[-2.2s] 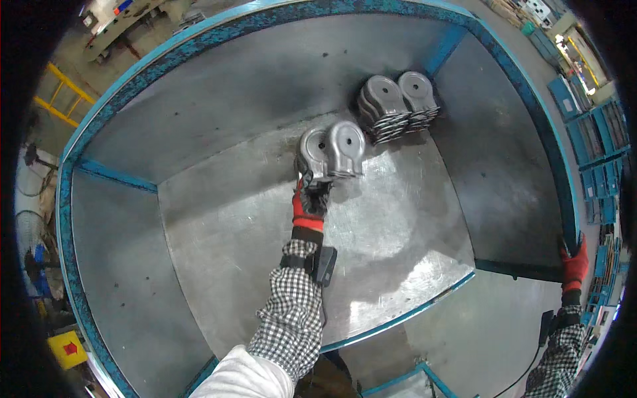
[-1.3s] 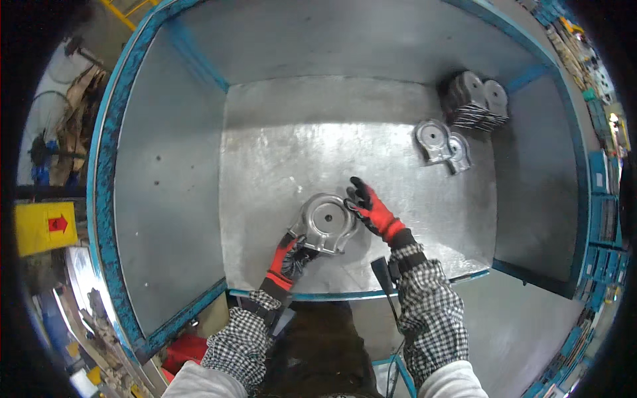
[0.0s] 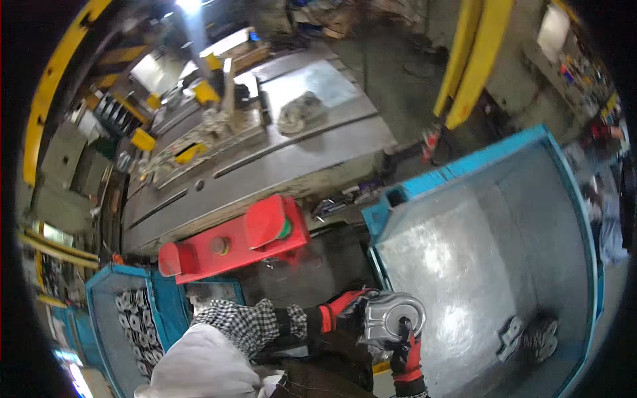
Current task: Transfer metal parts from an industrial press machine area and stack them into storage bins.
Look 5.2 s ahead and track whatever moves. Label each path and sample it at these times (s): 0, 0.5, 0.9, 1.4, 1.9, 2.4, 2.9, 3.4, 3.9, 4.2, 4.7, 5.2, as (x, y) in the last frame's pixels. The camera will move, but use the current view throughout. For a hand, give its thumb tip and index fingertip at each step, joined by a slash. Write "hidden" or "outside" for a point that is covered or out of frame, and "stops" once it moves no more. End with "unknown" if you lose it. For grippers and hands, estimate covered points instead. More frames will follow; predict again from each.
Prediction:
stack of stamped metal parts: (392, 320) (331, 217) (260, 171) (249, 168) (265, 162) stops
pair of stamped metal parts: (511, 336) (511, 336) (511, 336) (511, 336) (511, 336) (511, 336) hidden hidden (562, 336) (539, 326) (517, 326) (516, 319)
left hand: (365, 291)/(377, 295) (288, 224)/(310, 214) (247, 198)/(257, 189) (234, 213)/(255, 208) (407, 229)/(423, 251) (552, 330)/(547, 329) (559, 312)/(549, 317) (554, 317)/(548, 320) (570, 319)/(564, 327) (565, 315)/(564, 323) (546, 325)/(539, 312) (520, 317)/(510, 297)
right hand: (407, 330)/(411, 316) (337, 200)/(332, 190) (260, 177)/(269, 146) (258, 191)/(272, 146) (490, 293)/(496, 274) unknown

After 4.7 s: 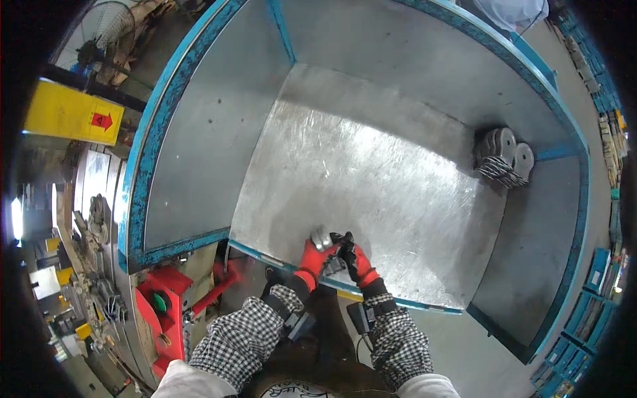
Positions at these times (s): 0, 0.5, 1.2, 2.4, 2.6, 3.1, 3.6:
pair of stamped metal parts: (329, 249) (325, 249) (160, 324) hidden hidden hidden hidden
left hand: (338, 245)/(325, 237) (302, 259)/(289, 246) (138, 357)/(132, 347) (112, 326)/(108, 323) (115, 334)/(107, 324) (236, 303)/(246, 289) (444, 136)/(438, 128)
right hand: (349, 244)/(335, 239) (317, 260)/(319, 244) (146, 342)/(135, 325) (221, 301)/(223, 290) (263, 287)/(273, 281) (377, 291)/(378, 294) (471, 200)/(465, 203)

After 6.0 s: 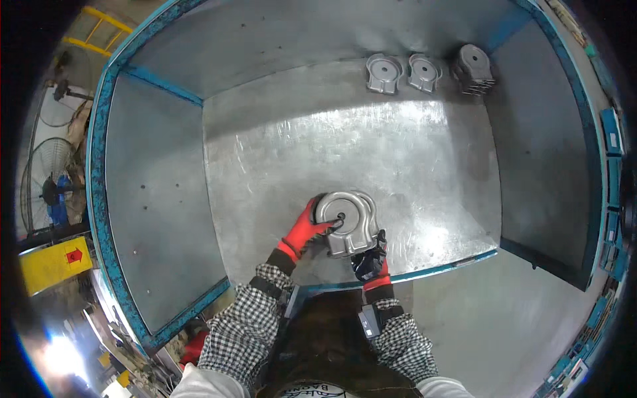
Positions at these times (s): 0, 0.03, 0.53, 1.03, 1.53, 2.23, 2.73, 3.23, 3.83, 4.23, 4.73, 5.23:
stack of stamped metal parts: (346, 221) (347, 220) (359, 213) (339, 209) (196, 312) (142, 292) (120, 284) stops
small stack of stamped metal parts: (424, 73) (424, 73) (424, 73) (424, 73) (424, 73) (424, 73) (424, 73) (424, 73) (424, 73) (349, 22) (308, 22) (298, 26)
left hand: (330, 220)/(321, 194) (329, 217)/(322, 192) (341, 207)/(341, 187) (315, 217)/(300, 192) (176, 348)/(172, 327) (135, 319)/(126, 322) (138, 323)/(128, 322) (168, 283)/(163, 276) (243, 125)/(246, 133) (249, 124)/(254, 130) (251, 116)/(257, 124) (246, 109)/(252, 118)
right hand: (380, 236)/(364, 229) (380, 235)/(365, 228) (386, 233)/(383, 224) (364, 224)/(369, 208) (204, 329)/(204, 310) (142, 314)/(120, 293) (144, 316)/(123, 295) (227, 212)/(227, 202) (348, 56)/(359, 56) (357, 31)/(370, 32) (324, 34)/(341, 32) (307, 39)/(313, 46)

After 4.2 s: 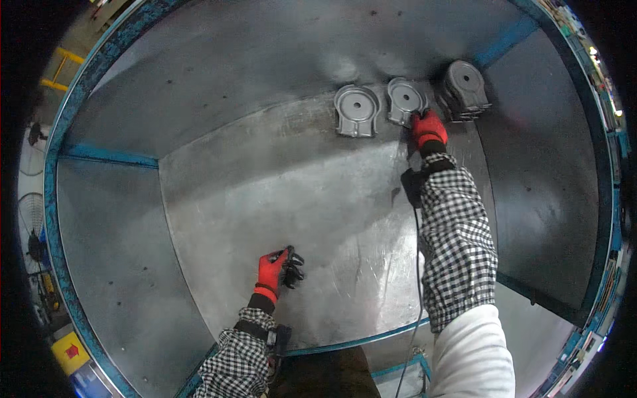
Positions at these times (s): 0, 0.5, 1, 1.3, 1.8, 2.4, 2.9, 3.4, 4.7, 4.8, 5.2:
small stack of stamped metal parts: (406, 101) (366, 109) (351, 113) (348, 195) (275, 335) outside outside hidden hidden hidden hidden
stack of stamped metal parts: (464, 90) (464, 90) (464, 90) (464, 90) (464, 90) (464, 90) (464, 90) (464, 90) (514, 74) (515, 73) (508, 77)
left hand: (285, 249)/(292, 255) (296, 248)/(303, 257) (289, 241)/(297, 252) (327, 246)/(326, 230) (259, 380)/(243, 360) outside outside outside (352, 208)/(335, 165) (353, 213)/(335, 170) (348, 220)/(325, 173)
right hand: (413, 114)/(423, 114) (380, 121)/(398, 118) (351, 125)/(357, 134) (360, 205)/(359, 212) (307, 343)/(306, 333) (233, 381)/(233, 369) (246, 377)/(245, 367) (318, 352)/(336, 342) (519, 101)/(506, 93) (522, 94)/(509, 84) (513, 102)/(501, 100)

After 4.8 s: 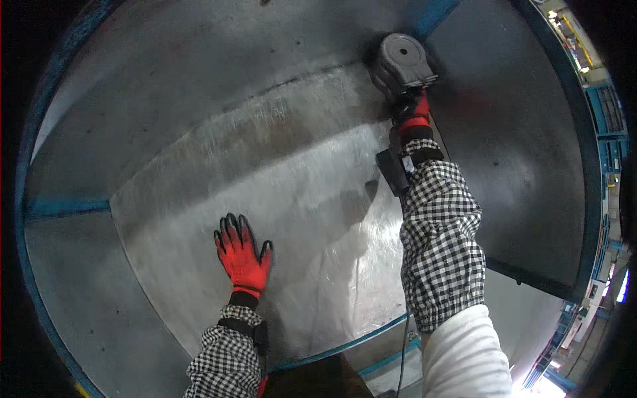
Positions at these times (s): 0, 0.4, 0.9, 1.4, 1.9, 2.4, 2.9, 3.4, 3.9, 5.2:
stack of stamped metal parts: (403, 65) (400, 67) (358, 137) (275, 247) (274, 228) (277, 244) (280, 235) (268, 231) (287, 299) (107, 345)
left hand: (266, 246)/(241, 219) (263, 254)/(234, 226) (265, 253)/(237, 225) (255, 254)/(241, 239) (259, 257)/(269, 254) (265, 245)/(274, 241) (274, 245)/(276, 244) (252, 275)/(257, 274) (254, 319)/(255, 300) (107, 373)/(98, 367)
right hand: (414, 84)/(401, 76) (409, 91)/(398, 91) (381, 158)/(374, 162) (283, 271)/(303, 259) (293, 207)/(293, 196) (265, 229)/(263, 217) (286, 250)/(284, 250) (273, 249)/(270, 246) (305, 318)/(299, 302) (153, 379)/(150, 370)

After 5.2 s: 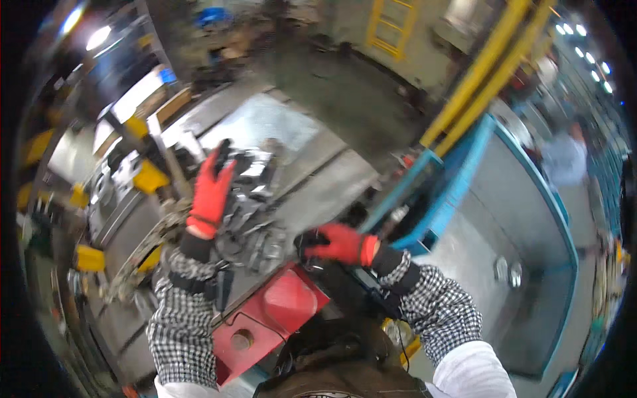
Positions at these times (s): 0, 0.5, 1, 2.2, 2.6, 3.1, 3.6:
small stack of stamped metal parts: (502, 270) (502, 270) (464, 251) (487, 258) (442, 257) (345, 290) (218, 304)
left hand: (231, 165)/(225, 144) (320, 182)/(326, 150) (268, 162)/(265, 137) (265, 164)/(264, 135) (277, 170)/(279, 140) (338, 186)/(330, 156) (220, 315)/(199, 288)
right hand: (309, 252)/(304, 242) (435, 277)/(432, 279) (466, 257)/(461, 261) (478, 265)/(485, 261) (443, 271)/(443, 266) (357, 301)/(353, 285) (255, 302)/(247, 292)

